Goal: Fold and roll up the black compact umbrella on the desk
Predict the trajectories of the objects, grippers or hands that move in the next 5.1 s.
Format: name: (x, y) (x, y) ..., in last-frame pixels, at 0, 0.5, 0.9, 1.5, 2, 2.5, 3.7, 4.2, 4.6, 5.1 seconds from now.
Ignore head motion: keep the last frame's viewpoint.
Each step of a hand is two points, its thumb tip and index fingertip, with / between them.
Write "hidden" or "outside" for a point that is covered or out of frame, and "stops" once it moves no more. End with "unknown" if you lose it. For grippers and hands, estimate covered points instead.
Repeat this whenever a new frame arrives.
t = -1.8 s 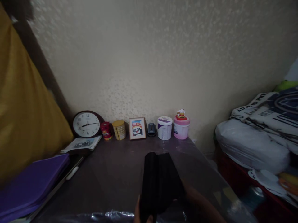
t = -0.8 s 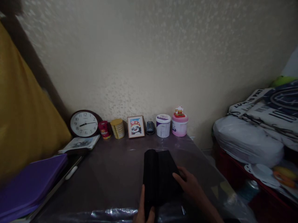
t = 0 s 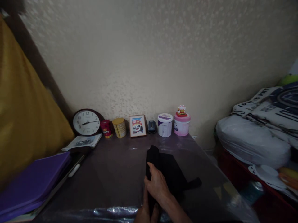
left hand: (157, 202)/(148, 187) (146, 200)/(147, 204) (154, 171)/(160, 168) (149, 156)/(150, 150) (148, 180)/(153, 173) (154, 202)/(149, 178) (157, 206)/(150, 181) (145, 202)/(149, 195) (155, 173)/(160, 170) (154, 158)/(157, 153)
right hand: (148, 178)/(147, 163) (141, 189)/(140, 190) (140, 199)/(136, 197) (140, 199)/(139, 203) (144, 197)/(140, 200) (181, 167)/(179, 165) (149, 177)/(147, 168) (144, 185)/(141, 184) (142, 195)/(138, 188) (143, 192)/(142, 197)

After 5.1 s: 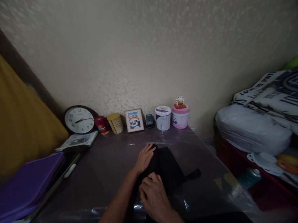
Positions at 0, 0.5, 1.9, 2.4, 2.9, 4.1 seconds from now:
left hand: (153, 154)/(156, 148) (150, 166)/(154, 161) (156, 198)/(149, 171) (157, 198)/(149, 172) (157, 198)/(149, 174) (153, 202)/(145, 180)
right hand: (142, 189)/(141, 194) (141, 192)/(138, 190) (168, 169)/(167, 163) (151, 169)/(149, 161) (146, 172)/(144, 165) (150, 174)/(144, 175)

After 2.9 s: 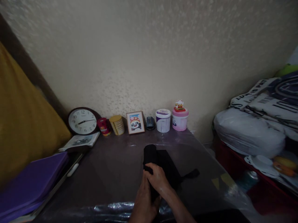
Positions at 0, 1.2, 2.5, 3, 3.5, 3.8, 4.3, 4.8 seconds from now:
left hand: (157, 196)/(150, 173) (153, 200)/(146, 179) unknown
right hand: (147, 171)/(145, 165) (151, 172)/(145, 173) unknown

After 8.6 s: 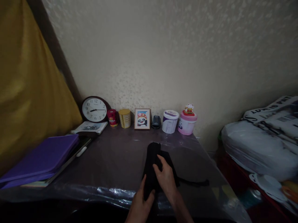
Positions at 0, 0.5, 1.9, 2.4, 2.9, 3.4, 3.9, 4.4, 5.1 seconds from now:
left hand: (152, 189)/(146, 175) (152, 190)/(147, 176) (149, 156)/(150, 150) (149, 189)/(147, 174) (156, 199)/(147, 175) (151, 192)/(144, 176) (146, 192)/(141, 177) (147, 191)/(141, 181) (148, 192)/(138, 176)
right hand: (156, 164)/(156, 155) (148, 171)/(145, 167) (144, 179)/(144, 181) (163, 171)/(159, 168) (174, 168)/(172, 163) (166, 169)/(165, 161) (147, 166)/(147, 157) (141, 175)/(138, 174) (145, 187)/(140, 183)

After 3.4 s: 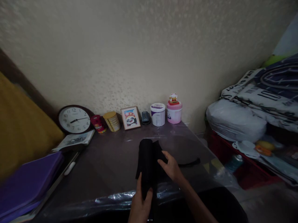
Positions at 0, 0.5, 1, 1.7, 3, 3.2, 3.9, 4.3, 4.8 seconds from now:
left hand: (149, 186)/(141, 173) (145, 187)/(139, 174) (145, 186)/(139, 178) (147, 186)/(135, 174) (146, 186)/(137, 174) (146, 185)/(137, 173) (146, 184)/(137, 173) (142, 181)/(136, 171) (143, 182)/(136, 172)
right hand: (160, 160)/(158, 153) (142, 163)/(140, 155) (137, 173)/(134, 172) (142, 182)/(137, 181) (137, 152)/(134, 153) (143, 141)/(140, 142) (164, 151)/(163, 150) (162, 152)/(162, 154) (152, 153)/(150, 148)

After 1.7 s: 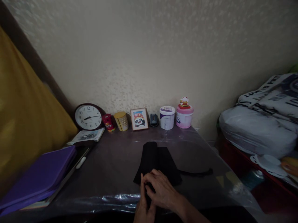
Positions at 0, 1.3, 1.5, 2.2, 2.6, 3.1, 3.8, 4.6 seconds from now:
left hand: (154, 192)/(142, 177) (153, 192)/(143, 177) (153, 191)/(144, 176) (153, 190)/(143, 176) (150, 187)/(143, 175) (151, 187)/(143, 176) (154, 193)/(145, 178) (153, 195)/(144, 177)
right hand: (150, 188)/(145, 185) (145, 155)/(142, 155) (151, 144)/(148, 144) (172, 157)/(171, 156) (171, 158)/(170, 160) (161, 158)/(159, 152) (145, 166)/(146, 156) (151, 168)/(144, 168)

